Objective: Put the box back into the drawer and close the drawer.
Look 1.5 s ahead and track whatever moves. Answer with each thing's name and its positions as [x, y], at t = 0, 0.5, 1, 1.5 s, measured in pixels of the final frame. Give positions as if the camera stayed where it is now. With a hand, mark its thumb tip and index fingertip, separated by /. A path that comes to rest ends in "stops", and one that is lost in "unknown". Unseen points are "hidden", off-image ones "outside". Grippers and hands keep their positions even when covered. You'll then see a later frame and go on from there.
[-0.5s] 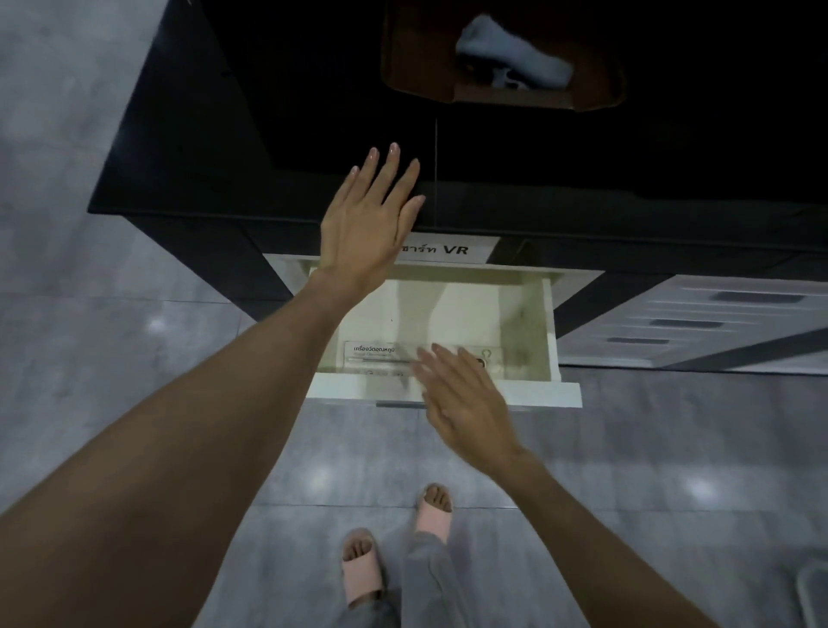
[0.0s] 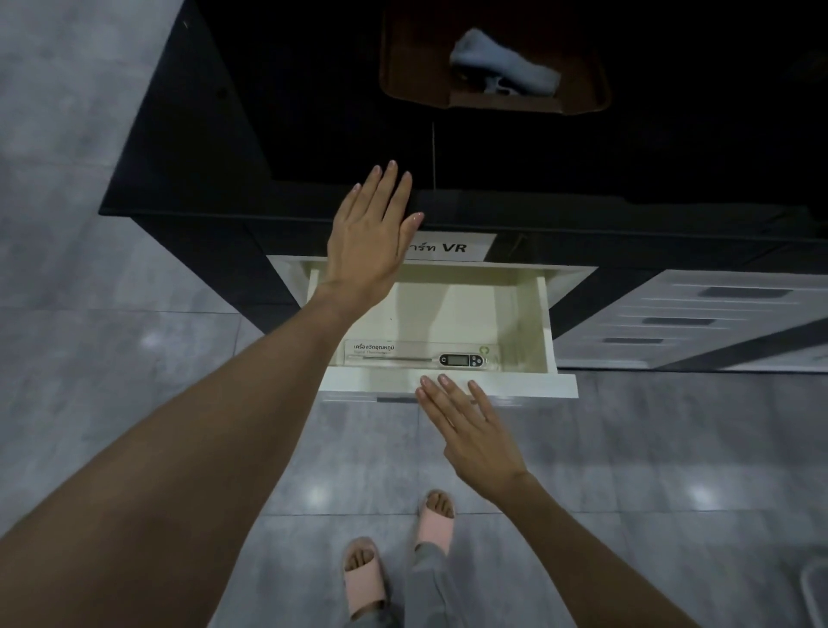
white drawer: [433, 341] [432, 316] [431, 295] [428, 279]
right hand: [464, 436]/[427, 382] [463, 378]/[434, 324] [438, 366]/[449, 308] [434, 328]/[447, 270]

